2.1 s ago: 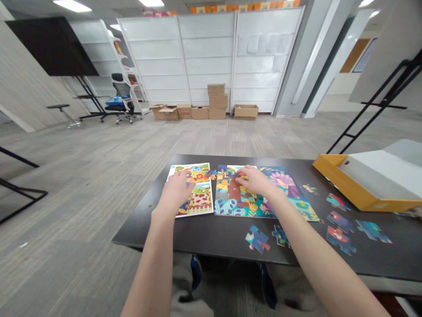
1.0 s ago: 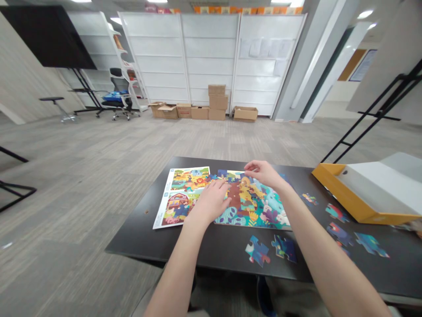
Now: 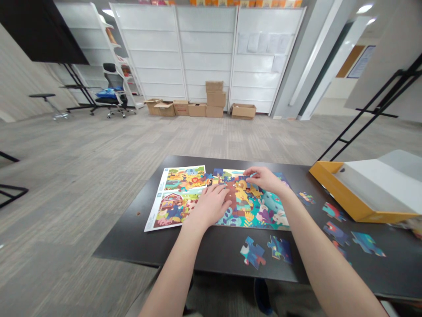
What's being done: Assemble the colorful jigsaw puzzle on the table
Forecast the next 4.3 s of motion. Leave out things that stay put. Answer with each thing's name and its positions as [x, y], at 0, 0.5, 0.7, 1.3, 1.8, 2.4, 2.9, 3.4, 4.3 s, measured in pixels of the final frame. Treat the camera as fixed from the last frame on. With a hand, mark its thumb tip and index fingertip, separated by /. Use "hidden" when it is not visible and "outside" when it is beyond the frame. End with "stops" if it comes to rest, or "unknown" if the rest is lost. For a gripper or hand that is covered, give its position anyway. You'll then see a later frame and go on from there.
purple and orange puzzle piece: [247, 178] [248, 177] [248, 176] [230, 172] [228, 173] [238, 169] [242, 175] [236, 175] [229, 173]
right hand: [247, 180]/[243, 177] [247, 181]/[243, 176] [247, 180]/[244, 177] [233, 168]/[233, 166] [231, 170]/[232, 167] [241, 165]/[240, 163] [245, 173]/[244, 170] [239, 171]/[236, 170] [229, 167]/[225, 166]

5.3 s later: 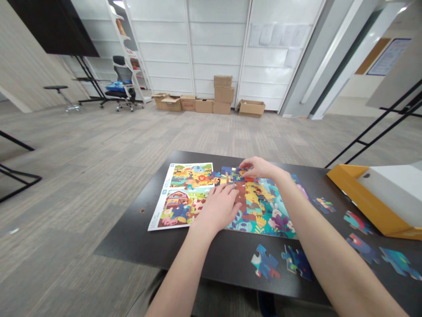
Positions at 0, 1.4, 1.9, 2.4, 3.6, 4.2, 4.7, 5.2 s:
purple and orange puzzle piece: [238, 173] [260, 164] [258, 173] [258, 175] [249, 175] stops
left hand: [239, 203]/[239, 193] [238, 202]/[239, 195] [238, 203]/[239, 194] [238, 202]/[239, 194] [239, 203]/[239, 194] [238, 203]/[239, 194] [238, 203]/[239, 193] [261, 269]/[266, 257]
right hand: [244, 176]/[239, 171] [262, 162]/[263, 160] [258, 171]/[260, 169] [261, 172]/[262, 172] [253, 173]/[251, 174] [253, 172]/[252, 173] [255, 171]/[253, 171] [284, 165]/[283, 164]

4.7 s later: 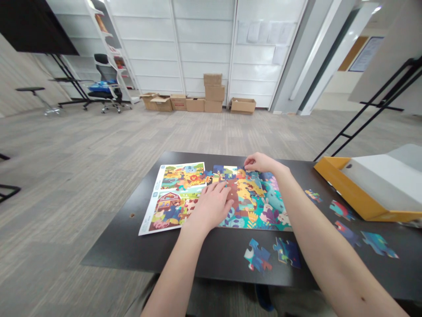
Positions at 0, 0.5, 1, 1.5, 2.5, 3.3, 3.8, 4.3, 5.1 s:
dark blue puzzle piece with green leaves: [288, 251] [288, 251] [288, 251] [287, 252] [269, 201] [257, 200] [242, 166] [230, 167] [230, 171]
left hand: [231, 200]/[231, 191] [253, 263]/[258, 250] [282, 271]/[278, 247] [287, 269]/[282, 241] [261, 204]/[261, 204] [256, 217]/[256, 193] [232, 203]/[226, 192] [232, 204]/[226, 192] [231, 181]/[228, 173]
right hand: [247, 167]/[245, 167] [272, 160]/[272, 159] [313, 196]/[308, 196] [321, 204]/[315, 203] [281, 209]/[279, 204] [265, 204]/[263, 199] [244, 166]/[244, 164] [231, 166]/[233, 163] [231, 169]/[232, 166]

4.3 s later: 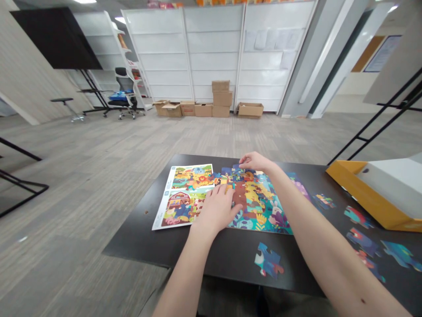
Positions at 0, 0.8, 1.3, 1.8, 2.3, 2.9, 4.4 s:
purple and orange puzzle piece: [249, 175] [249, 175] [248, 175] [248, 174] [247, 174] [247, 175] [239, 174]
left hand: [240, 205]/[234, 193] [238, 183]/[236, 175] [236, 177]/[238, 176] [236, 179]/[238, 178] [238, 179]/[238, 180] [239, 180]/[238, 180] [241, 184]/[237, 169]
right hand: [238, 168]/[240, 165] [239, 171]/[240, 169] [251, 181]/[247, 170] [250, 179]/[246, 169] [247, 176]/[243, 168] [245, 176]/[243, 171] [245, 178]/[244, 178]

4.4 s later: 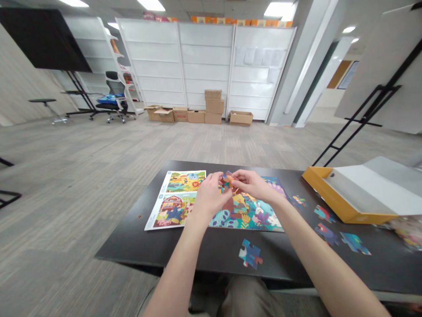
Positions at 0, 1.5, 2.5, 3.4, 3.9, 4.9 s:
blue puzzle piece with yellow patches: [175, 214] [175, 214] [175, 214] [180, 214] [184, 220] [182, 217]
left hand: [228, 188]/[225, 175] [229, 201]/[232, 202] [236, 209]/[238, 204] [176, 224]/[183, 208] [189, 212]/[189, 205] [214, 188]/[211, 183]
right hand: [230, 182]/[230, 183] [243, 199]/[242, 195] [243, 203]/[243, 202] [243, 195]/[243, 198] [242, 195]/[242, 200] [242, 189]/[241, 190]

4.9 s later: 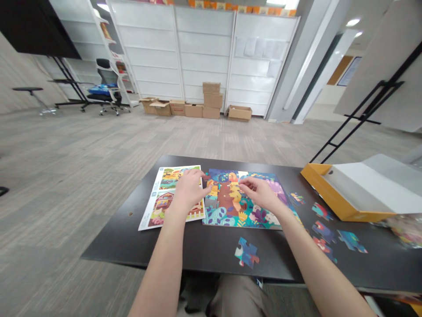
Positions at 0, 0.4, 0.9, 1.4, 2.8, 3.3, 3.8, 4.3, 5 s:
orange and teal puzzle piece: [205, 180] [233, 185] stops
blue puzzle piece with yellow patches: [176, 215] [175, 214] [175, 214] [175, 214] [214, 203] [234, 182] [244, 186] stops
left hand: [211, 184]/[207, 180] [229, 197]/[230, 183] [223, 194]/[227, 192] [224, 196]/[232, 196] [221, 213]/[223, 198] [218, 189]/[224, 180] [223, 198]/[224, 194] stops
right hand: [239, 186]/[238, 187] [238, 187]/[237, 184] [239, 188]/[240, 185] [238, 192]/[238, 192] [229, 194]/[230, 200] [238, 187]/[236, 178] [242, 183]/[243, 179] [241, 182]/[240, 176] [245, 182]/[247, 178]

